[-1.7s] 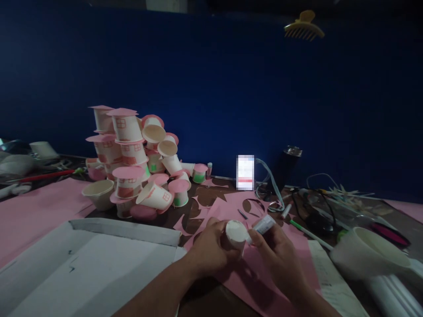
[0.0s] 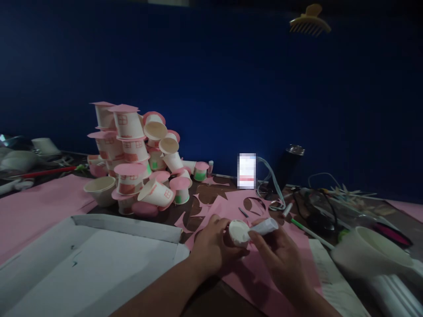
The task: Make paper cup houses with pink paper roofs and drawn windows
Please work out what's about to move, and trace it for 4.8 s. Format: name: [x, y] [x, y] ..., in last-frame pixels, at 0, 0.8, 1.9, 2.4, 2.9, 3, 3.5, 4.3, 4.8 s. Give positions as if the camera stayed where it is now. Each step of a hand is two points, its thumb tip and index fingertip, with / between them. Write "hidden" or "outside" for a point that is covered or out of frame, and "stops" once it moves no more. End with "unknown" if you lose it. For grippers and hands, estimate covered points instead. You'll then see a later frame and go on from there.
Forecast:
white glue tube: [264, 228] [273, 227] [270, 229] [266, 229] [265, 230] [266, 230] [265, 223] [267, 229] [266, 229]
left hand: [247, 252]/[237, 231] [249, 260]/[232, 230] [248, 257]/[230, 230] [244, 261]/[239, 231] [246, 256]/[236, 232] [246, 256]/[236, 233] [252, 265]/[234, 229] [251, 263]/[240, 232] [250, 261]/[238, 232]
right hand: [252, 230]/[254, 228] [263, 228]/[261, 228] [258, 227]/[261, 234] [255, 231]/[255, 228] [252, 230]/[255, 233] [253, 229]/[257, 235] [259, 220]/[258, 225] [257, 231]/[255, 228] [256, 229]/[257, 232]

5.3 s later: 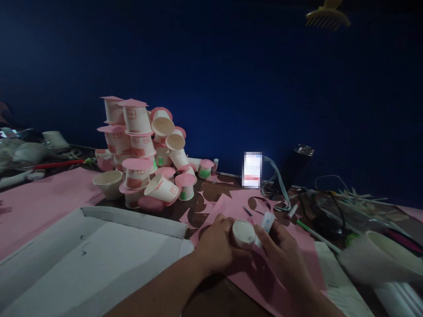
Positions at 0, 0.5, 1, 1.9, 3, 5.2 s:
white glue tube: [266, 225] [278, 222] [270, 233] [280, 229] [274, 222] [293, 219]
left hand: [253, 259]/[242, 230] [255, 260]/[242, 230] [256, 259]/[241, 231] [254, 259]/[240, 229] [252, 257]/[243, 228] [238, 233]/[231, 225]
right hand: [256, 225]/[257, 229] [270, 218]/[270, 228] [258, 236]/[259, 234] [269, 226]/[267, 228] [266, 220]/[264, 222] [291, 211]/[295, 209]

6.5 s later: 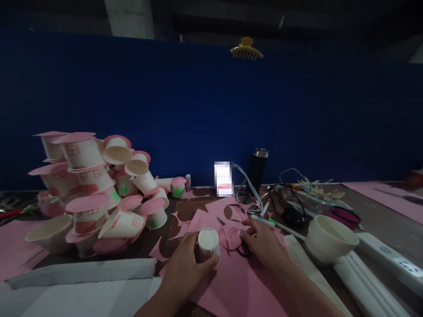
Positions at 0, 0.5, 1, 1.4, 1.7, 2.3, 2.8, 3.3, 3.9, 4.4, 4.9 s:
small white paper cup: [209, 247] [208, 246] [208, 246] [209, 246] [212, 249] [213, 264] stops
round pink paper roof: [232, 237] [229, 238] [228, 237] [234, 222] [252, 208] [225, 234] [220, 239] [218, 235] [218, 233] [212, 228] [214, 239]
left hand: [214, 255]/[207, 242] [214, 255]/[207, 240] [214, 255]/[207, 239] [215, 255]/[207, 240] [218, 261]/[211, 242] [206, 240]/[200, 227] [205, 238]/[202, 245] [205, 239]/[197, 244] [209, 243]/[201, 247] [199, 230]/[195, 241] [202, 234]/[194, 248]

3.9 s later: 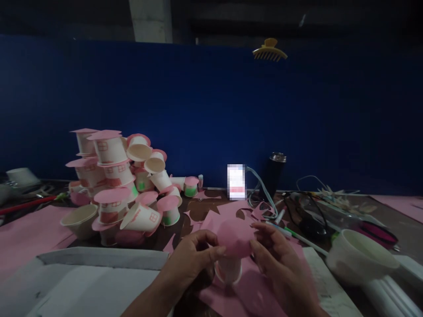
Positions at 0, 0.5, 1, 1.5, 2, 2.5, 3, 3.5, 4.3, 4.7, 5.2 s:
round pink paper roof: [235, 237] [230, 231] [230, 242] [233, 253] [235, 247] [229, 240] [230, 238] [233, 241] [231, 247] stops
left hand: [227, 246]/[217, 249] [216, 232]/[210, 242] [219, 235]/[209, 249] [223, 239]/[213, 253] [229, 254]/[217, 258] [218, 235]/[209, 247] [220, 237]/[212, 245] [223, 240]/[217, 252] [220, 237]/[212, 254] stops
right hand: [254, 239]/[253, 225] [254, 233]/[252, 227] [256, 228]/[255, 228] [248, 232]/[246, 230] [250, 234]/[247, 227] [253, 229]/[251, 231] [245, 235]/[244, 233] [248, 234]/[247, 231] [242, 237]/[242, 235] [241, 236]/[241, 241] [237, 242]/[238, 238]

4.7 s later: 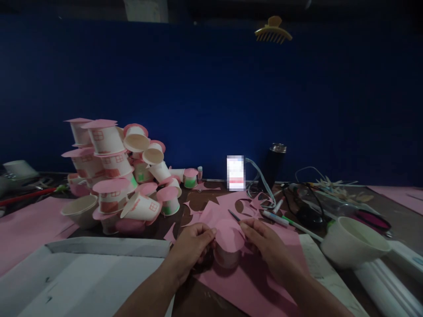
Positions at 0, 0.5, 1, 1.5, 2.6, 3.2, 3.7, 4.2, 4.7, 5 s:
left hand: [218, 225]/[211, 241] [218, 222]/[212, 242] [222, 229]/[213, 241] [219, 235]/[220, 216] [223, 237]/[224, 223] [224, 236]/[224, 223] [224, 236]/[225, 223] [220, 233]/[224, 224] [221, 233]/[225, 223] [219, 226]/[219, 214]
right hand: [240, 224]/[239, 228] [236, 229]/[237, 226] [235, 230]/[236, 228] [241, 233]/[232, 218] [231, 244]/[228, 224] [234, 248]/[227, 231] [237, 255]/[226, 235] [240, 240]/[229, 228] [238, 233]/[229, 226] [244, 221]/[236, 212]

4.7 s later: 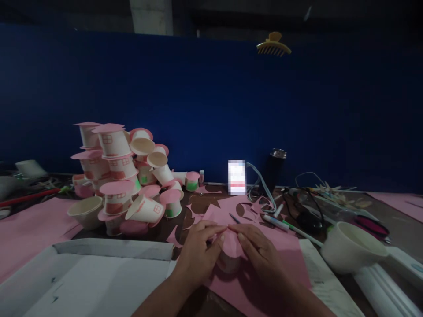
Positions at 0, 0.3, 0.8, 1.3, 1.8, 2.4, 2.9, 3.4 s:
left hand: [223, 236]/[227, 226] [221, 229]/[221, 217] [222, 226]/[220, 217] [224, 226]/[227, 227] [225, 234]/[230, 231] [225, 237]/[229, 233] [224, 238]/[229, 231] [228, 245]/[230, 230]
right hand: [240, 236]/[231, 229] [246, 224]/[238, 216] [235, 224]/[233, 217] [238, 232]/[231, 229] [238, 238]/[231, 231] [238, 241]/[230, 232] [234, 247]/[228, 237] [236, 244]/[231, 232]

